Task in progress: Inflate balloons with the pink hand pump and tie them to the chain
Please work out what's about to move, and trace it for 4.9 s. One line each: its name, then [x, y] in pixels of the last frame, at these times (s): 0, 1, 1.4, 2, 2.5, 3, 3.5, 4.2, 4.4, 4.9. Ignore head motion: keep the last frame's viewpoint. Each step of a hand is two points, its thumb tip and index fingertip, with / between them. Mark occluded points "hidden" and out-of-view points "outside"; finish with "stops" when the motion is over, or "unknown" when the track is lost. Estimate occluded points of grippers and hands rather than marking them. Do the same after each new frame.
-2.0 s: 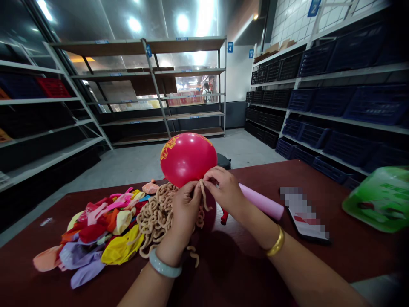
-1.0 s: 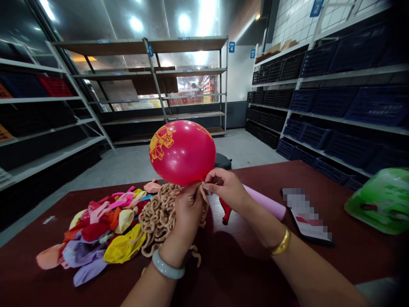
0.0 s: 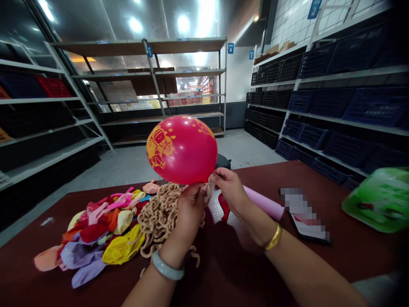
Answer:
red balloon with gold print: [182, 149] [187, 148] [175, 157] [164, 179] stops
red Hello Kitty balloon: [224, 208] [224, 208] [224, 208] [224, 208] [212, 190] [218, 185] [173, 179] [167, 179] [170, 179] [183, 181]
pink hand pump: [261, 201] [261, 201] [261, 201] [261, 201] [261, 201] [261, 201] [246, 193] [220, 195] [222, 195] [226, 195]
left hand: [205, 188]/[208, 194] [205, 188]/[209, 184] [191, 182]/[192, 177] [188, 181]/[190, 176] [202, 181]/[203, 177] [222, 196]/[224, 204] [175, 175]/[177, 174] [171, 175]/[173, 175] [177, 175]/[178, 175] [193, 179]/[192, 178]
right hand: [210, 175]/[210, 178] [204, 176]/[209, 180] [198, 161]/[202, 166] [223, 195]/[219, 190] [217, 176]/[213, 178] [217, 168]/[216, 170] [242, 204]/[242, 188] [213, 202]/[216, 186] [214, 202]/[217, 187] [217, 202]/[219, 184]

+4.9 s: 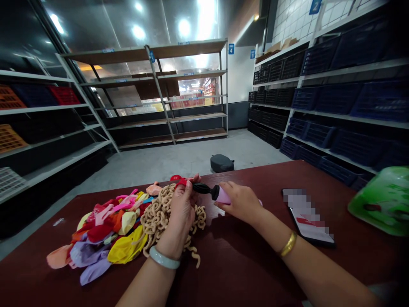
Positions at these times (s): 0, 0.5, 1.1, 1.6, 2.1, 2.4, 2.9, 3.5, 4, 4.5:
red Hello Kitty balloon: [182, 183] [179, 186] [106, 179] [161, 176] [91, 187] [141, 178] [122, 180] [138, 178] [130, 174] [119, 178]
pink hand pump: [226, 196] [224, 199] [222, 200] [221, 203] [222, 201] [224, 200] [219, 201] [223, 201] [219, 200] [223, 199]
left hand: [193, 181]/[192, 180] [194, 181]/[194, 183] [143, 174]/[147, 178] [191, 183]/[193, 186] [144, 178]/[143, 179] [178, 181]/[180, 183] [168, 181]/[169, 185] [177, 183]/[178, 186] [172, 182]/[172, 185] [169, 181]/[168, 185]
right hand: [217, 203]/[219, 186] [215, 206]/[217, 189] [214, 209]/[216, 194] [210, 211]/[213, 196] [214, 209]/[215, 193] [214, 207]/[216, 191] [210, 211]/[212, 193] [215, 208]/[216, 191] [210, 210]/[212, 193] [216, 207]/[217, 190]

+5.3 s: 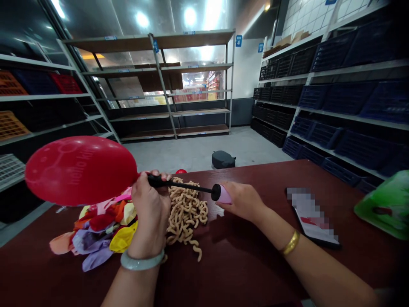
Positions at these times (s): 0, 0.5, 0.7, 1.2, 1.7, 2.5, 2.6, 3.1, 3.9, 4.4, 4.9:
red Hello Kitty balloon: [82, 171] [149, 173] [143, 169] [90, 178] [144, 172] [127, 172] [139, 169] [132, 172] [137, 169] [85, 166] [144, 162]
left hand: [151, 170]/[151, 174] [193, 180]/[193, 185] [186, 177]/[189, 183] [154, 173]/[154, 178] [194, 181]/[193, 186] [180, 176]/[182, 179] [190, 179]/[194, 182] [158, 171]/[160, 174] [194, 179]/[196, 185] [146, 170]/[147, 173] [195, 180]/[196, 183]
right hand: [219, 202]/[220, 186] [213, 205]/[217, 193] [210, 206]/[215, 192] [221, 199]/[223, 184] [213, 205]/[217, 192] [218, 204]/[222, 188] [216, 204]/[221, 189] [215, 203]/[220, 184] [212, 205]/[218, 188] [216, 204]/[220, 187] [216, 203]/[221, 190]

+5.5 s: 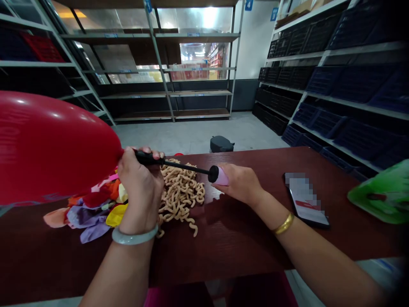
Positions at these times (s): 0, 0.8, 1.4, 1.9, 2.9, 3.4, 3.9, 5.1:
red Hello Kitty balloon: [51, 148] [80, 136] [69, 134] [74, 130] [86, 137] [57, 143] [115, 134] [97, 125]
left hand: [135, 146]/[138, 150] [178, 155]/[185, 163] [158, 150]/[164, 156] [177, 155]/[183, 162] [187, 158]/[192, 165] [145, 147]/[148, 153] [189, 159]/[192, 164] [192, 159]/[196, 164]
right hand: [214, 184]/[218, 167] [206, 189]/[212, 171] [213, 187]/[217, 169] [208, 188]/[214, 171] [208, 188]/[214, 173] [218, 182]/[221, 166] [211, 187]/[216, 173] [210, 188]/[215, 173]

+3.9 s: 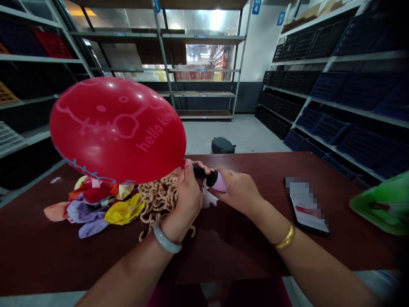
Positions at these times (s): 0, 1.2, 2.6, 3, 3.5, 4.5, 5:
red Hello Kitty balloon: [118, 131] [101, 122] [92, 132] [37, 121] [63, 126] [65, 98] [121, 106]
pink hand pump: [221, 182] [226, 182] [223, 181] [226, 178] [227, 180] [232, 170] [241, 178]
left hand: [190, 159]/[193, 164] [193, 159]/[197, 164] [188, 157]/[193, 162] [147, 144]/[147, 150] [174, 153]/[175, 158] [160, 151]/[160, 153] [166, 154]/[166, 165]
right hand: [210, 188]/[217, 175] [210, 190]/[216, 174] [209, 188]/[214, 174] [215, 188]/[218, 173] [214, 187]/[218, 171] [223, 177]/[228, 161] [225, 175]/[230, 166]

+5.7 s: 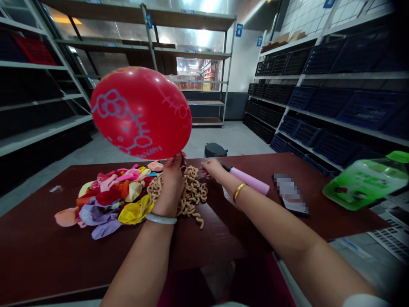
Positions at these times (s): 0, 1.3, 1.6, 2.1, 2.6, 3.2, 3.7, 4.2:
red Hello Kitty balloon: [141, 113] [127, 129] [165, 125] [170, 126] [205, 130] [234, 115] [209, 133] [201, 133]
short beige cord: [202, 174] [200, 156] [186, 167] [191, 170] [171, 166] [215, 167] [206, 162] [209, 176]
left hand: [182, 152]/[184, 156] [178, 153]/[177, 159] [186, 156]/[187, 159] [195, 161]/[193, 165] [201, 162]/[196, 167] [217, 154]/[210, 158] [207, 161]/[205, 166] [207, 168]/[209, 169]
right hand: [198, 163]/[199, 163] [186, 141]/[178, 143] [188, 159]/[186, 162] [194, 162]/[194, 163] [181, 151]/[178, 154] [206, 162]/[204, 158] [212, 166]/[211, 168] [213, 168]/[211, 169]

